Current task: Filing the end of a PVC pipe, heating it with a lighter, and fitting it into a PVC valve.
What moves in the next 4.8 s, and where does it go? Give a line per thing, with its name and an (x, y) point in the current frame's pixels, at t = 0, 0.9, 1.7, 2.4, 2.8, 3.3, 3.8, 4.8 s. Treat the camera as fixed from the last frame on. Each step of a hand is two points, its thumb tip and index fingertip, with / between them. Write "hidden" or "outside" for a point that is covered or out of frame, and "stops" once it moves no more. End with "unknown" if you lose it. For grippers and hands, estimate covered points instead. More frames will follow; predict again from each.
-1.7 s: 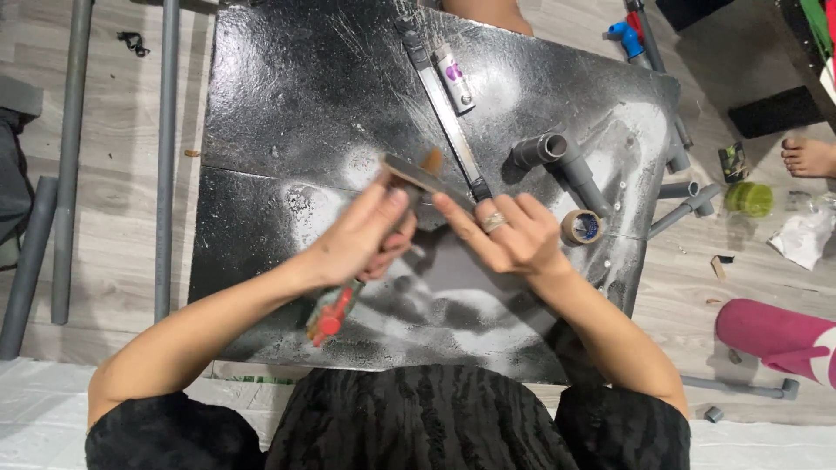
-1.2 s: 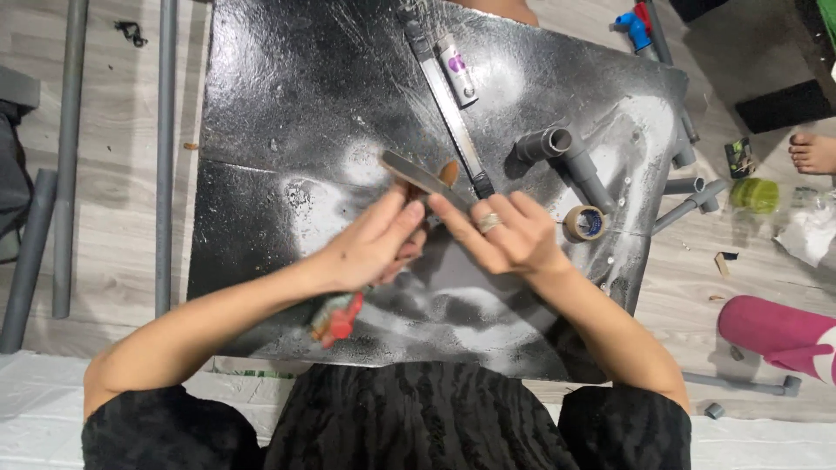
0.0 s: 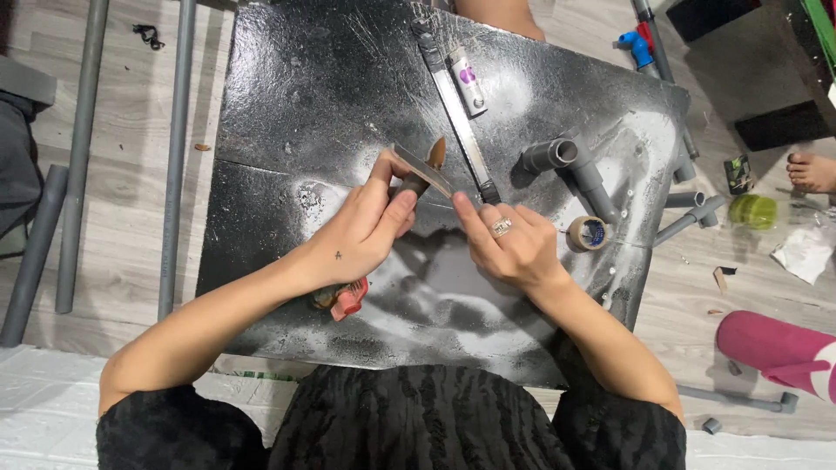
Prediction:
gray PVC pipe with angled tip and red-handled valve: (392, 222) (400, 236) (347, 161) (359, 173) (376, 148) (387, 151) (355, 122) (409, 135)
flat dark nail file: (441, 185) (440, 182) (496, 162) (434, 211) stops
white and purple lighter: (468, 82) (468, 82) (468, 82) (458, 66) (483, 89) (488, 136) (504, 133) (509, 142)
left hand: (407, 187)/(417, 186) (425, 219)/(428, 199) (354, 135)/(357, 125) (377, 165)/(369, 131) (384, 154)/(392, 91) (388, 160)/(403, 106) (362, 179)/(352, 116) (384, 160)/(394, 132)
right hand: (477, 220)/(454, 191) (487, 213)/(464, 175) (518, 210)/(509, 164) (459, 88)/(470, 73) (489, 93)/(491, 78) (502, 100)/(483, 155) (519, 99)/(502, 155) (515, 110)/(505, 161)

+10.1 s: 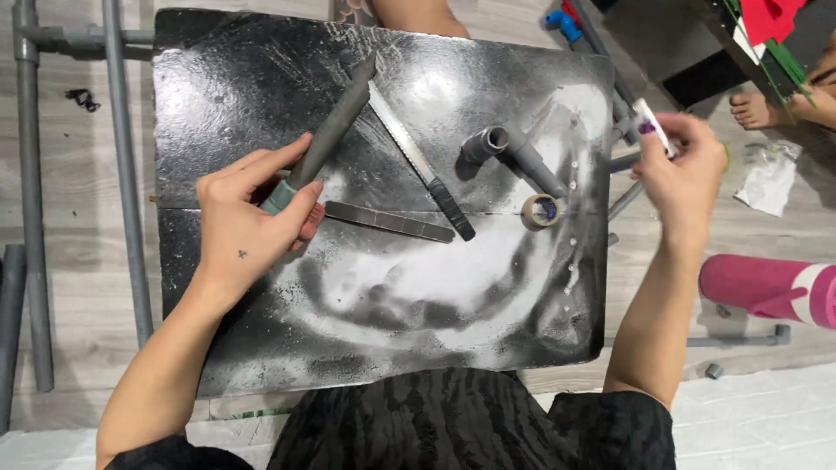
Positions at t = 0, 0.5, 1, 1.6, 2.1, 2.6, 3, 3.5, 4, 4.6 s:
gray PVC pipe with angled tip and red-handled valve: (320, 146) (313, 153) (296, 151) (294, 151) (319, 167) (329, 170) (353, 198) (354, 195) (356, 197) (333, 183)
flat dark nail file: (389, 222) (389, 222) (389, 222) (381, 221) (424, 150) (401, 142) (394, 129) (397, 127) stops
white and purple lighter: (652, 129) (717, 186) (639, 221) (639, 221) (639, 221) (639, 221) hidden hidden hidden hidden
left hand: (313, 190)/(311, 140) (305, 192)/(304, 141) (288, 185)/(285, 141) (278, 173)/(287, 148) (313, 185)/(314, 175) (322, 194)/(319, 172) (349, 212)/(343, 189) (351, 208)/(347, 185) (352, 212)/(347, 188) (333, 195)/(326, 171)
right hand: (650, 133)/(651, 124) (736, 199)/(730, 190) (730, 166)/(729, 150) (421, 226)/(429, 205) (447, 169)/(445, 161) (426, 165)/(424, 198) (420, 154)/(437, 200) (422, 155)/(442, 212) stops

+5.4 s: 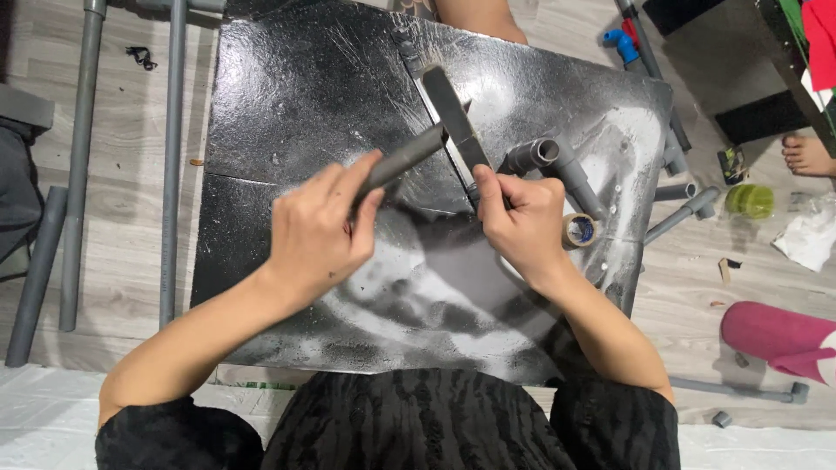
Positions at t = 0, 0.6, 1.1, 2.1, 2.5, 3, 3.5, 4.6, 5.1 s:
gray PVC pipe with angled tip and red-handled valve: (392, 164) (390, 163) (399, 183) (401, 195) (393, 178) (372, 150) (385, 160) (396, 173) (404, 195)
flat dark nail file: (461, 131) (521, 94) (478, 138) (484, 137) (483, 146) (483, 144) (499, 134) (511, 130) (486, 157)
left hand: (378, 187)/(379, 157) (382, 181)/(381, 160) (394, 195)/(396, 173) (396, 210)/(409, 182) (385, 197)/(394, 168) (359, 174)/(371, 137) (375, 181)/(384, 151) (378, 197)/(397, 174) (385, 208)/(403, 191)
right hand: (481, 162)/(487, 228) (550, 137)/(572, 93) (512, 168)/(467, 135) (511, 172)/(476, 130) (512, 179)/(474, 139) (514, 180)/(477, 137) (510, 180)/(502, 125) (520, 170)/(500, 128) (515, 174)/(476, 158)

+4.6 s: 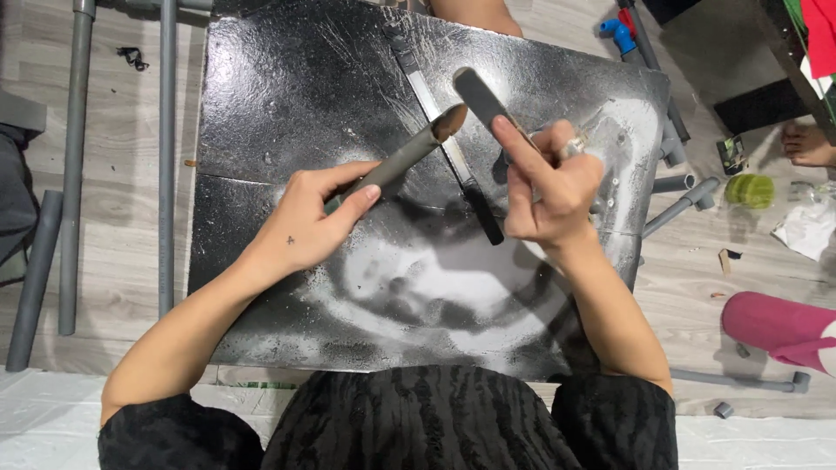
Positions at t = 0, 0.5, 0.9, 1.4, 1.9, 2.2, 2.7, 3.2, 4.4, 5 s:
gray PVC pipe with angled tip and red-handled valve: (389, 170) (397, 191) (399, 200) (377, 164) (378, 156) (406, 196) (374, 157) (398, 189) (406, 193) (403, 193)
flat dark nail file: (503, 123) (481, 151) (476, 154) (472, 145) (471, 141) (458, 136) (464, 144) (470, 135) (483, 141) (596, 92)
left hand: (372, 193)/(390, 170) (378, 205)/(397, 187) (385, 212)/(410, 182) (365, 187)/(380, 159) (361, 175)/(390, 169) (386, 209)/(415, 196) (362, 182)/(379, 152) (389, 206)/(403, 173) (391, 214)/(403, 173) (387, 217)/(396, 172)
right hand: (514, 163)/(491, 121) (508, 167)/(469, 152) (504, 170)/(465, 153) (506, 177)/(460, 143) (496, 174)/(466, 140) (482, 169)/(446, 139) (484, 179)/(448, 146) (476, 176)/(455, 129) (464, 190)/(469, 134) (565, 125)/(619, 62)

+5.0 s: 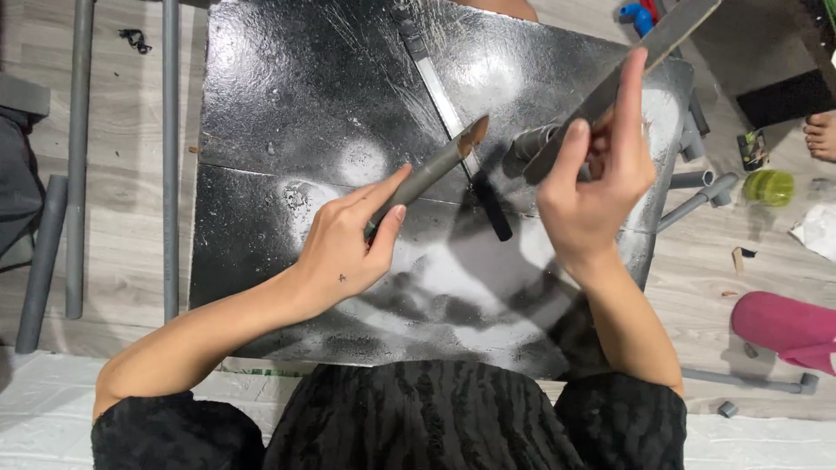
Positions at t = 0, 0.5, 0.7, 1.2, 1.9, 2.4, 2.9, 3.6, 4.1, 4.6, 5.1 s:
gray PVC pipe with angled tip and red-handled valve: (411, 188) (417, 196) (411, 191) (408, 176) (426, 125) (511, 137) (572, 131) (694, 8) (622, 58) (586, 70) (611, 80)
flat dark nail file: (618, 86) (509, 123) (577, 86) (594, 77) (501, 172) (448, 226) stops
left hand: (395, 212)/(405, 167) (400, 217)/(414, 171) (396, 213)/(406, 168) (394, 198)/(405, 175) (434, 136)/(446, 119) (507, 71)/(515, 61) (482, 41)/(478, 42) (531, 78)/(570, 48) (614, 30)/(642, 9) (598, 41)/outside (569, 32)/outside
right hand: (580, 121)/(640, 55) (491, 159)/(512, 94) (551, 122)/(593, 49) (581, 97)/(620, 27) (416, 246)/(430, 162) (531, 203)/(512, 193) (637, 158)/(623, 142) (767, 99)/(761, 83) (578, 160)/(653, 102) (545, 164)/(570, 129) (598, 162)/(613, 86)

